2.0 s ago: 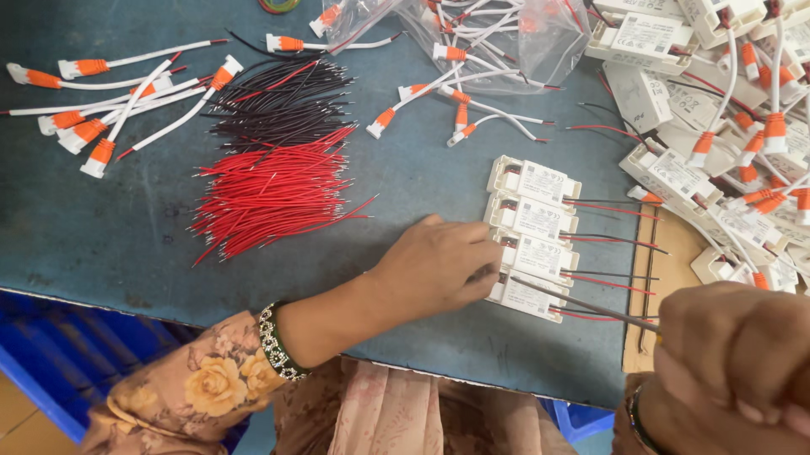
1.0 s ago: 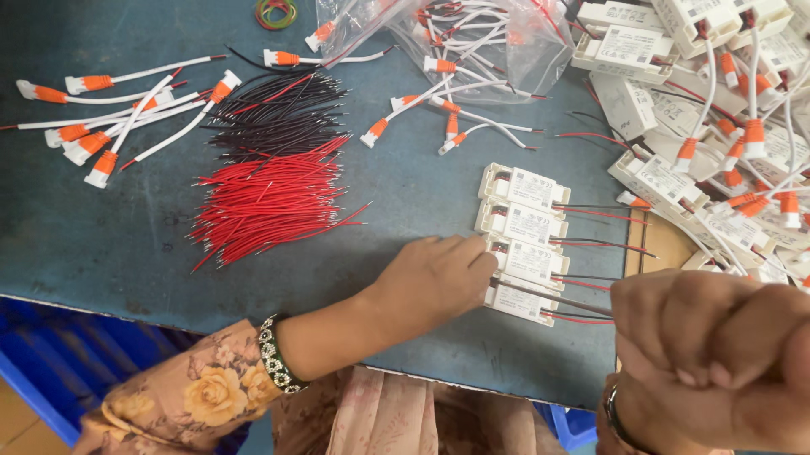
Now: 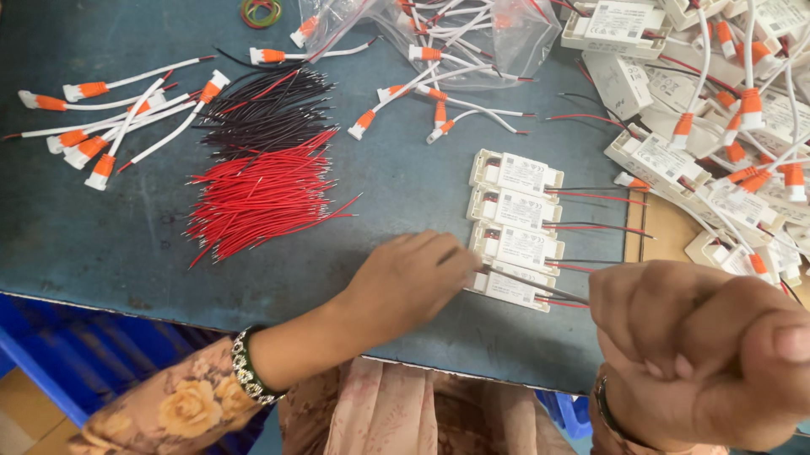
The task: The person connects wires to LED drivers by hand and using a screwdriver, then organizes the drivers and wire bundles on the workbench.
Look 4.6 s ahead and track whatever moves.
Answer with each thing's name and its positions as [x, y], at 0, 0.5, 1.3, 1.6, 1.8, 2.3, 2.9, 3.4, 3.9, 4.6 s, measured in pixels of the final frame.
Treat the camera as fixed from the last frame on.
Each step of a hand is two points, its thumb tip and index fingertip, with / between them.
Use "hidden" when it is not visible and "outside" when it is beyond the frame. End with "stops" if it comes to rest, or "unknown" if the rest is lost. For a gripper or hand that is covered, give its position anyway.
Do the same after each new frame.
yellow-handled screwdriver: [580, 300] [589, 303] [601, 287] [739, 394] [735, 364] [725, 294] [714, 219] [626, 174] [603, 178] [595, 202]
white cable with orange connector: [473, 268] [412, 276] [436, 238] [423, 254] [415, 237] stops
white cable with orange connector: [473, 106] [473, 106] [473, 106] [473, 106] [473, 106] [475, 68] [508, 207] [495, 187] [482, 177] [474, 179]
left hand: [460, 282]/[467, 270] [450, 285]/[465, 270] [464, 276]/[484, 260] [451, 270]/[454, 254] [445, 200]/[448, 181] [507, 104]/[508, 99] [535, 213]/[540, 195] [517, 201]/[523, 186] [517, 180]/[513, 179] [512, 184]/[510, 191]
right hand: [787, 325]/[699, 374] [805, 333]/[711, 372] outside/[723, 335] outside/[753, 347] [687, 346]/[661, 345] [456, 422]/[445, 404] [625, 210]/[615, 186] [559, 183]/[555, 180] [548, 183]/[545, 181] [534, 193]/[543, 177]

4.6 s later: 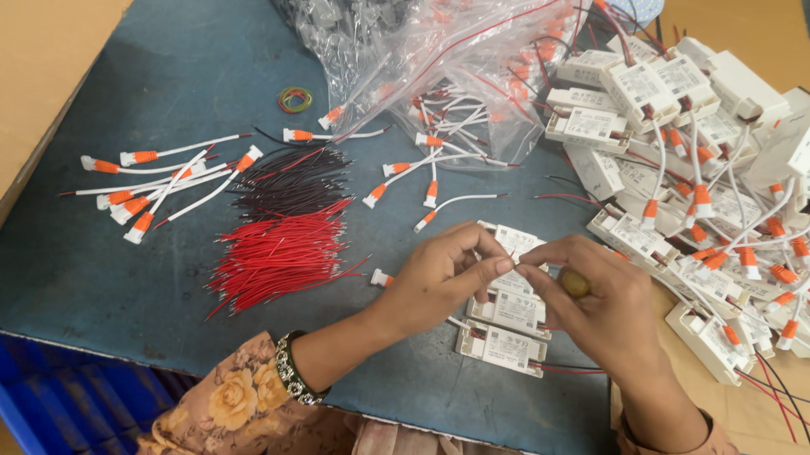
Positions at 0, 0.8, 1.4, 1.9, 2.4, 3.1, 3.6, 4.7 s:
yellow-handled screwdriver: [575, 283] [644, 298] [588, 295] [586, 297] [580, 297] [589, 294] [584, 297] [571, 305]
white cable with orange connector: [475, 259] [455, 283] [430, 296] [430, 297] [433, 282] [436, 289] [432, 291] [461, 296]
left hand: [507, 266]/[504, 270] [480, 289]/[472, 284] [479, 297]/[472, 290] [469, 293]/[470, 288] [476, 293]/[476, 288] [485, 297]/[482, 291] [484, 297]/[480, 292] [477, 306]/[477, 293]
right hand: [525, 273]/[531, 261] [797, 313]/[768, 335] [754, 293]/[699, 311] [731, 281]/[691, 318] [730, 262]/[675, 317] [751, 255]/[686, 312] [737, 255]/[685, 309] [721, 273]/[663, 331]

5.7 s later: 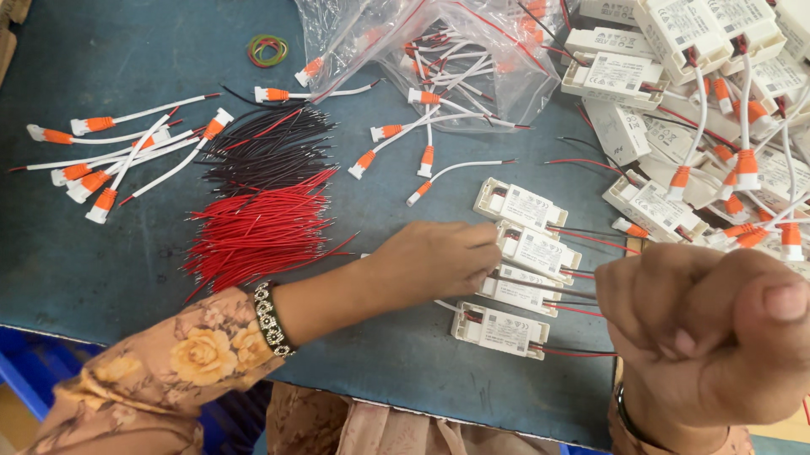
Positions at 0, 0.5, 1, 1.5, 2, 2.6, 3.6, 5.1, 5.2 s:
white cable with orange connector: [424, 265] [430, 264] [426, 264] hidden hidden hidden [443, 277] stops
white cable with orange connector: [457, 164] [457, 164] [457, 164] [457, 164] [457, 164] [457, 164] [463, 155] [480, 173] [478, 173]
left hand: [484, 270]/[480, 262] [476, 273]/[482, 258] [478, 276]/[486, 268] [490, 272]/[486, 259] [484, 278]/[489, 251] [480, 261]/[509, 240] [494, 158]/[498, 145] [526, 166]/[531, 173] [526, 168]/[531, 174]
right hand: [779, 285]/[712, 342] [776, 297]/[708, 349] [781, 295]/[714, 348] [779, 302]/[710, 353] [771, 310]/[699, 363] [756, 313]/[681, 366] [615, 183]/[630, 175] [560, 186]/[563, 167] [564, 186]/[563, 169]

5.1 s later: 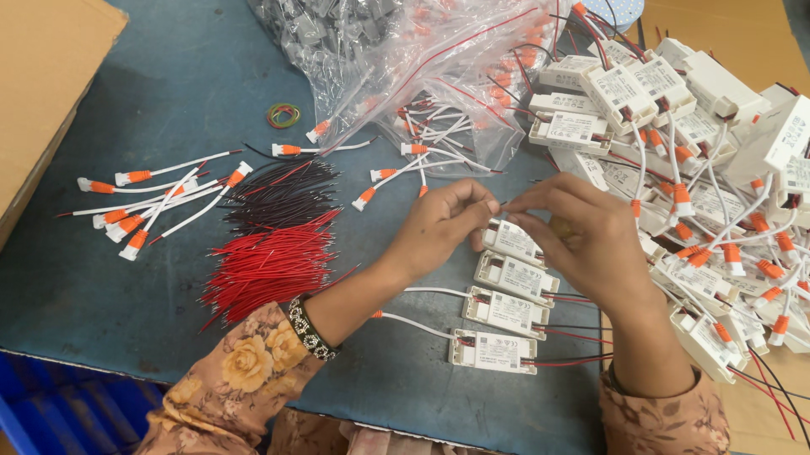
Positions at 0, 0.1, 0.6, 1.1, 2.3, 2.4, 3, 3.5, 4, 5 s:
yellow-handled screwdriver: hidden hidden [651, 262] [602, 256] [580, 262] [581, 261] [600, 272] [596, 269] [590, 269] [580, 267]
white cable with orange connector: [456, 215] [454, 215] [435, 246] [440, 258] [439, 265] [439, 264] [438, 271] stops
left hand: [492, 208]/[497, 215] [493, 210]/[498, 216] [478, 238]/[469, 234] [486, 260]/[478, 254] [480, 267]/[482, 265] [481, 268]/[481, 267] [489, 279]/[482, 273] stops
right hand: [519, 221]/[518, 206] [521, 221]/[518, 207] [703, 207]/[685, 222] [778, 217]/[695, 264] [726, 211]/[673, 282] [725, 210]/[674, 280] [772, 248]/[707, 289] [755, 230]/[695, 287] [735, 217]/[682, 284] [720, 207]/[669, 281]

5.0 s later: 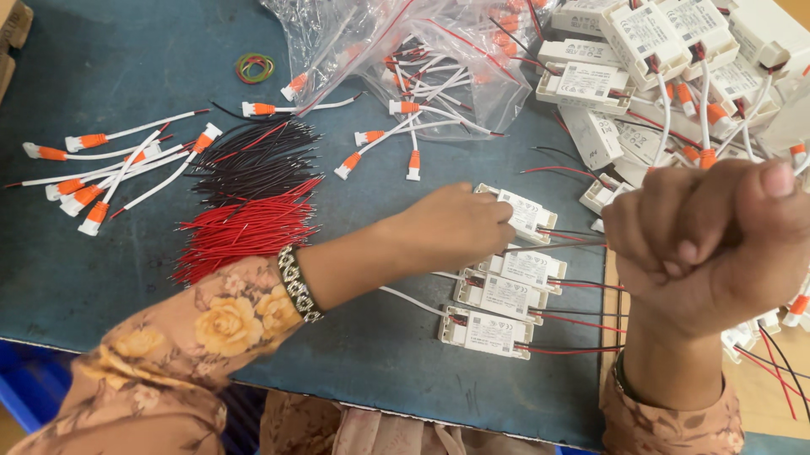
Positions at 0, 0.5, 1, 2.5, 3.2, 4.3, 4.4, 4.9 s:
yellow-handled screwdriver: [595, 243] [594, 245] [585, 246] [590, 246] [589, 332] [593, 349] [597, 345] [678, 327]
white LED driver: [486, 334] [486, 334] [486, 334] [486, 334] [505, 334] [497, 335] [500, 337] [491, 332]
white LED driver: [501, 296] [501, 296] [501, 296] [501, 296] [526, 299] [521, 297] [522, 299] [513, 296]
white LED driver: [523, 267] [523, 267] [523, 267] [523, 267] [546, 263] [538, 260] [538, 263] [525, 261]
white cable with orange connector: [439, 243] [439, 241] hidden hidden [423, 245] stops
left hand: [490, 249]/[489, 242] [491, 247]/[496, 242] [487, 262]/[488, 244] [477, 256]/[480, 247] [522, 344]/[552, 270] [520, 340]/[545, 265] [522, 341]/[546, 268] [508, 338]/[536, 267]
right hand: [786, 171]/[705, 262] [777, 177]/[704, 260] [764, 190]/[690, 272] [765, 189]/[695, 270] outside outside outside outside/[734, 441]

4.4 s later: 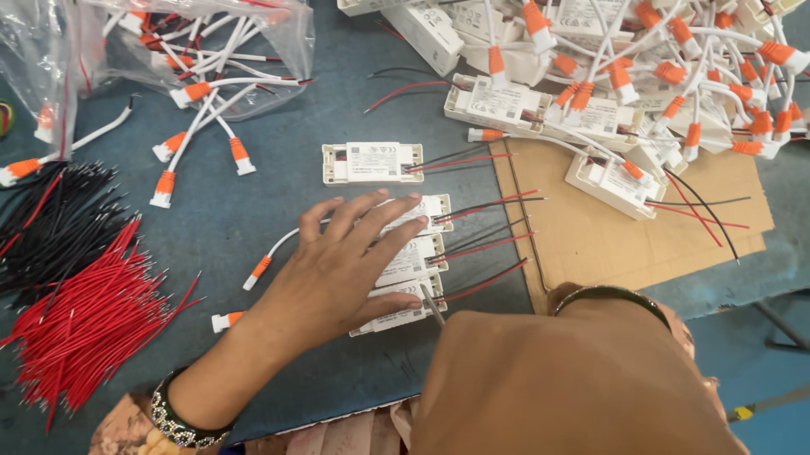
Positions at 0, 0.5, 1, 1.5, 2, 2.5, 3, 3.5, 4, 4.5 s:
yellow-handled screwdriver: [439, 316] [505, 272] [591, 215] [457, 141] [430, 130] [413, 92] [386, 113] [523, 84] [409, 144] [370, 146]
white LED driver: [399, 307] [393, 303] [372, 316] stops
white LED driver: [408, 260] [404, 257] [381, 272] stops
white LED driver: [408, 217] [403, 216] [378, 233] stops
white LED driver: [372, 163] [372, 163] [372, 163] [372, 163] [373, 182] [367, 189] stops
white cable with orange connector: [184, 136] [184, 136] [184, 136] [184, 136] [216, 114] [228, 91] [236, 157] [271, 200] [264, 189] [236, 175]
left hand: [418, 305]/[418, 220] [406, 305]/[410, 221] [360, 289]/[351, 206] [277, 112]/[263, 87] [296, 133]/[285, 103] [276, 96]/[262, 76] [279, 147]/[277, 128] [313, 177]/[311, 170] [305, 175]/[306, 164] [294, 167]/[300, 150]
right hand: outside/[566, 439] [582, 429]/[594, 374] [681, 248]/[608, 256] outside/[563, 113] outside/[527, 95] [342, 99]/[339, 61] [313, 126]/[310, 109] [451, 68]/[472, 72] [356, 165]/[352, 138] [308, 157]/[309, 142]

